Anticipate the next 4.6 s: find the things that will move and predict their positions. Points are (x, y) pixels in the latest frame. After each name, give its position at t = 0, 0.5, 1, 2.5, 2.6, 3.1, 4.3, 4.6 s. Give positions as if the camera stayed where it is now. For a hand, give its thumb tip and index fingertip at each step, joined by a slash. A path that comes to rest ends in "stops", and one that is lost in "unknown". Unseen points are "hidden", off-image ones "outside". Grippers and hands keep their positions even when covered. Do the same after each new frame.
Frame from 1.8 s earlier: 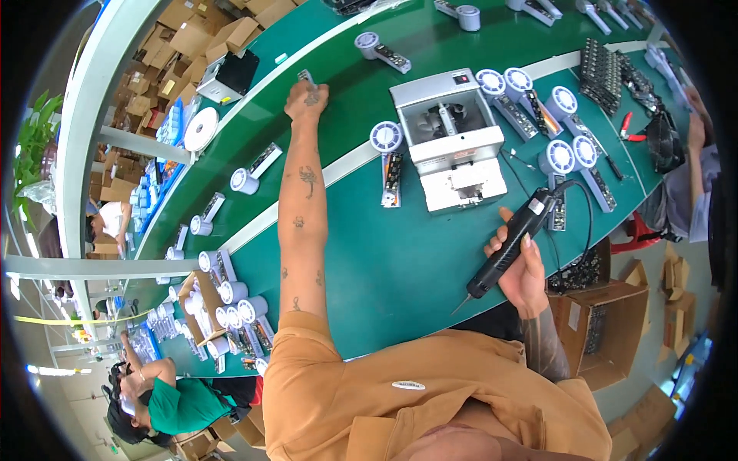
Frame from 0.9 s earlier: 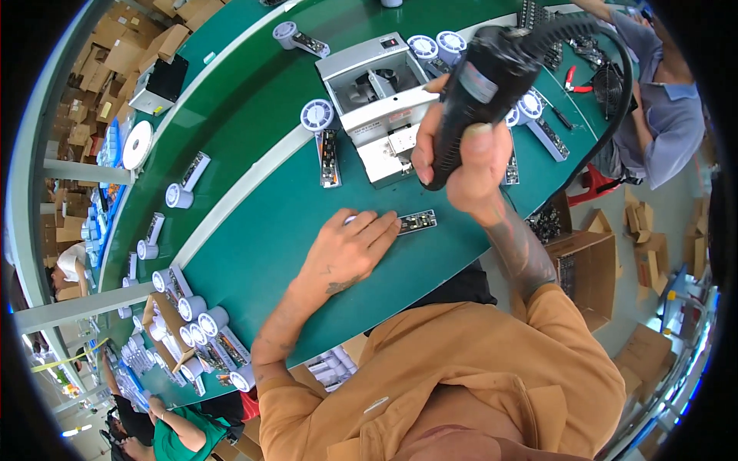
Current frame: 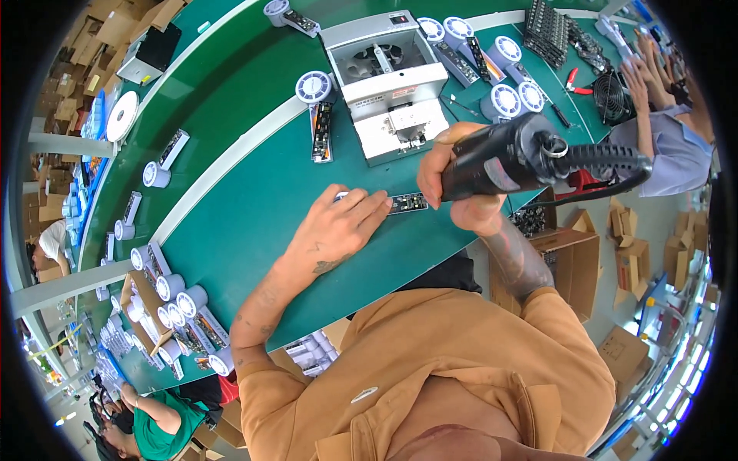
black electric screwdriver: (498, 159) (449, 44) (470, 98) (406, 98) (410, 103) (374, 134) (464, 67) (458, 103)
lavender handheld fan with open handle: (381, 205) (374, 199) (376, 200) (374, 202) (373, 203) (369, 209) (397, 191) (388, 195)
left hand: (368, 226)/(382, 205) (369, 217)/(374, 199) (368, 217)/(373, 199) (360, 234)/(338, 195) (359, 235)/(338, 195) (357, 235)/(341, 195) (377, 220)/(361, 180) (377, 221)/(362, 180)
right hand: (492, 202)/(438, 135) (450, 65)/(408, 36) (488, 111)/(438, 79) (410, 120)/(365, 82) (413, 133)/(364, 86) (369, 197)/(336, 126) (459, 92)/(425, 58) (467, 129)/(412, 78)

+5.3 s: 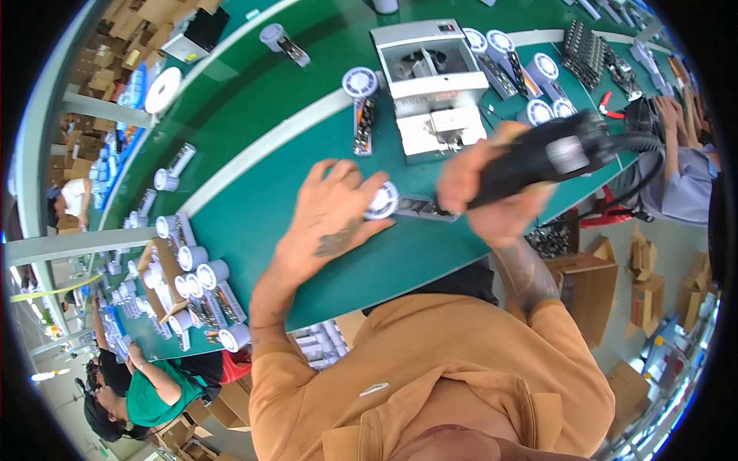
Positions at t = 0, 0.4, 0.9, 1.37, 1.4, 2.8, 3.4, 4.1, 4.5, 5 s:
black electric screwdriver: (536, 159) (507, 175) (494, 173) (492, 170) (494, 172) (508, 106) (501, 110) (513, 54) (525, 113) (522, 118)
lavender handheld fan with open handle: (406, 205) (227, 112) (205, 142) stops
lavender handheld fan with open handle: (283, 44) (283, 44) (288, 33) (293, 32) (294, 33) (415, 197) (412, 197) (415, 192) stops
left hand: (375, 211)/(371, 168) (221, 132)/(201, 116) (268, 64)/(282, 53) (279, 61)/(285, 50) (281, 61)/(286, 50) (428, 214)/(430, 193) (426, 215)/(426, 196) (433, 205)/(430, 186) stops
right hand: (545, 190)/(481, 125) (533, 161)/(496, 139) (517, 153)/(488, 146) (514, 151)/(485, 146) (514, 151)/(486, 146) (517, 125)/(467, 84) (517, 141)/(457, 91) (533, 79)/(473, 44) (551, 132)/(489, 81) (551, 139)/(488, 92)

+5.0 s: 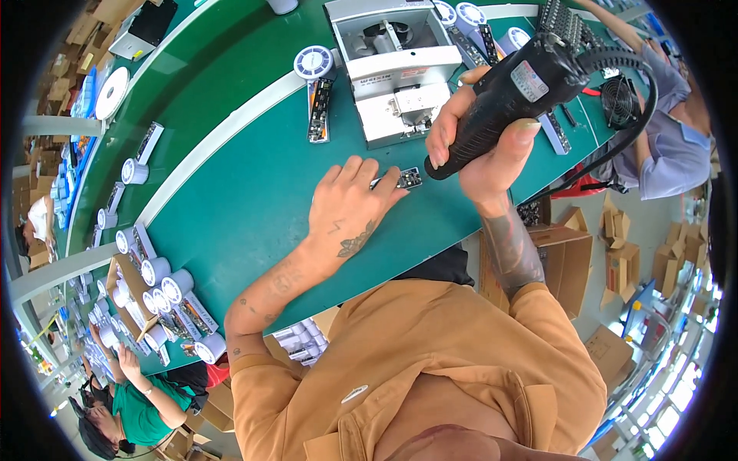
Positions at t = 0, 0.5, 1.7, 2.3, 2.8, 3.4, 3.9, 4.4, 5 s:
black electric screwdriver: (505, 104) (510, 159) (535, 182) (481, 46) (412, 86) (558, 124) (497, 76) (446, 125) (448, 131)
lavender handheld fan with open handle: (376, 183) (366, 177) (380, 189) (377, 206) (362, 211) (371, 213) (366, 216) (353, 217) (349, 217)
left hand: (398, 196)/(394, 175) (396, 186)/(392, 165) (411, 204)/(406, 181) (361, 227)/(346, 177) (358, 226)/(343, 181) (358, 224)/(345, 190) (357, 227)/(343, 198) (357, 224)/(343, 189) (357, 225)/(342, 189)
right hand: (543, 132)/(463, 72) (535, 202)/(464, 117) (552, 235)/(485, 148) (519, 78)/(429, 18) (427, 127)/(362, 75) (587, 192)/(474, 58) (533, 114)/(440, 35) (483, 182)/(393, 92) (474, 193)/(391, 100)

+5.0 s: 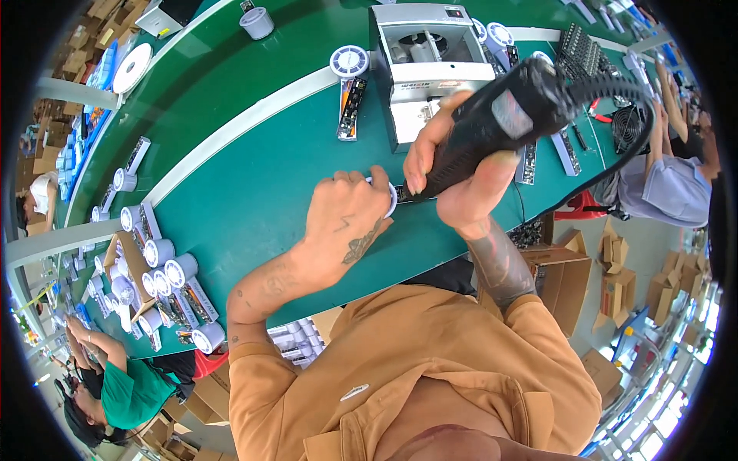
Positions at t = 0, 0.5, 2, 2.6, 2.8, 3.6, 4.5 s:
black electric screwdriver: (490, 127) (496, 141) (539, 178) (538, 78) (556, 108) (545, 155) (537, 116)
lavender handheld fan with open handle: (398, 195) (408, 205) (187, 88) stops
lavender handheld fan with open handle: (255, 21) (255, 21) (225, 15) (433, 191) (425, 185) (413, 189) (418, 187)
left hand: (379, 220)/(370, 184) (383, 220)/(370, 200) (207, 26)/(208, 24) (389, 210)/(405, 194) (386, 210)/(406, 194) (385, 211)/(411, 197) (389, 210)/(413, 196)
right hand: (516, 172)/(438, 100) (513, 202)/(432, 100) (574, 172)/(538, 144) (555, 106)/(500, 51) (586, 140)/(516, 68) (570, 202)/(488, 118) (565, 143)/(503, 87)

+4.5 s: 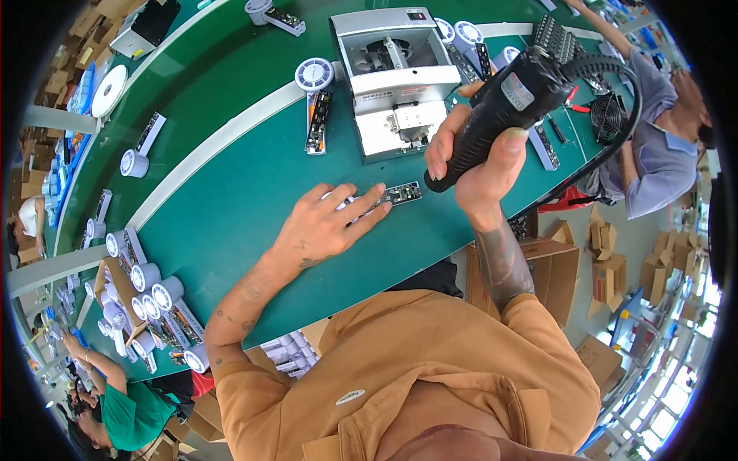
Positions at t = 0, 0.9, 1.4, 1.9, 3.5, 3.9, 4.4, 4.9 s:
black electric screwdriver: (498, 115) (477, 58) (431, 85) (427, 115) (464, 126) (534, 161) (473, 171) (528, 165)
lavender handheld fan with open handle: (378, 199) (378, 199) (365, 201) (373, 202) (376, 195) (278, 184) (152, 127) (152, 127)
lavender handheld fan with open handle: (272, 15) (272, 15) (272, 15) (272, 15) (272, 15) (272, 15) (272, 15) (264, 64)
left hand: (360, 221)/(383, 205) (365, 221)/(345, 175) (365, 223)/(347, 175) (365, 223)/(350, 179) (374, 217)/(363, 169) (259, 205)/(250, 158) (215, 69)/(223, 33) (238, 97)/(248, 56)
right hand: (527, 142)/(463, 88) (509, 92)/(435, 37) (459, 118)/(386, 67) (473, 180)/(377, 102) (489, 170)/(411, 105) (577, 176)/(516, 130) (507, 159)/(464, 142) (564, 167)/(511, 133)

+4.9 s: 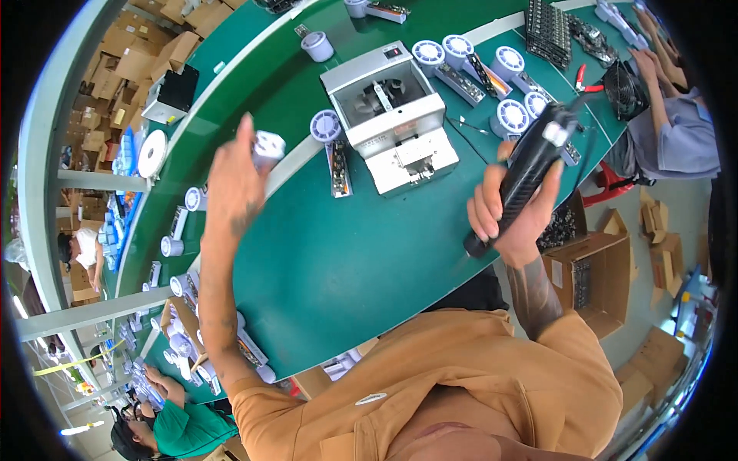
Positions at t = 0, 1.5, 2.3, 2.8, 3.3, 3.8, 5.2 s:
black electric screwdriver: (525, 173) (460, 151) (495, 96) (465, 138) (481, 202) (409, 91) (385, 167)
lavender handheld fan with open handle: (265, 148) (386, 239) (386, 231) (385, 230) (385, 229) (396, 225) (389, 229)
left hand: (264, 163)/(260, 129) (405, 251)/(418, 227) (402, 240)/(409, 217) (401, 239)/(408, 215) (403, 239)/(409, 215) (388, 253)/(365, 215) (382, 260)/(363, 224)
right hand: (564, 164)/(498, 146) (473, 197)/(426, 154) (510, 127)/(437, 101) (483, 162)/(433, 107) (486, 237)/(426, 167) (403, 116)/(380, 81) (395, 222)/(353, 165)

